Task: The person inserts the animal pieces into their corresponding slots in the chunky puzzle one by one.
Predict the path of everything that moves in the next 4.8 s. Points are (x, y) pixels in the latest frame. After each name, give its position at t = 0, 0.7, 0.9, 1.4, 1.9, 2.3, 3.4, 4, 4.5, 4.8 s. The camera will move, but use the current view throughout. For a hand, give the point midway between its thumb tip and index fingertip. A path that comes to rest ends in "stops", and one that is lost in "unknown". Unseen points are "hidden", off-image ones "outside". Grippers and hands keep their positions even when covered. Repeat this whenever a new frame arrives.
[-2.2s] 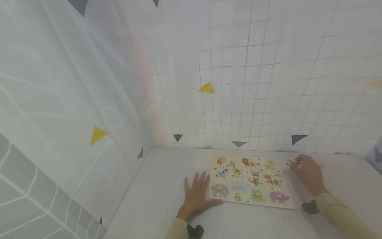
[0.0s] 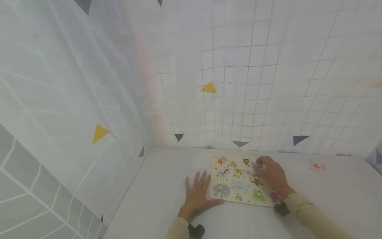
zebra puzzle piece: (255, 167) (242, 169) (238, 170) (230, 170) (227, 171) (223, 172) (222, 174) stops
right hand: (259, 164) (247, 166) (245, 167) (236, 167) (231, 168) (229, 169) (228, 171) stops

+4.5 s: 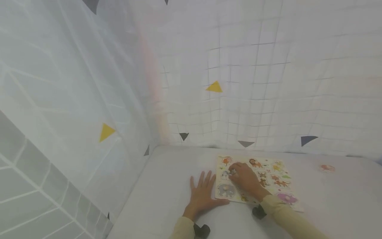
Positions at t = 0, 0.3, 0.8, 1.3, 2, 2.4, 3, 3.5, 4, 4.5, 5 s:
right hand: (233, 173) (233, 173) (233, 173) (237, 171) (256, 163) (266, 164) (288, 164) (306, 167) (323, 170) stops

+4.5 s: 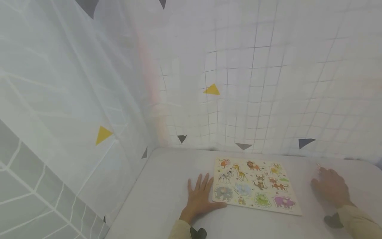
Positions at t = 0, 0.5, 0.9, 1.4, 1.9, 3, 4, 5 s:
orange monkey puzzle piece: (322, 169) (322, 169) (324, 169) (324, 169) (323, 169) (306, 165) (286, 161) (268, 161)
right hand: (323, 176) (323, 174) (323, 174) (322, 173) (319, 173) (300, 168) (281, 165) (266, 166)

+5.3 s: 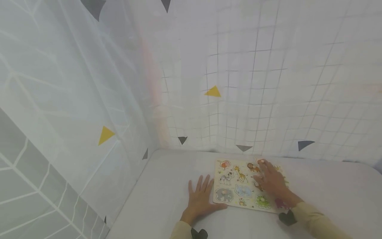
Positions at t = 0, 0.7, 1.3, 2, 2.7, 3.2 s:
orange monkey puzzle piece: (262, 163) (250, 164) (241, 163) (231, 163) (226, 163) (225, 164)
right hand: (261, 169) (251, 171) (241, 170) (231, 170) (227, 170) (226, 170)

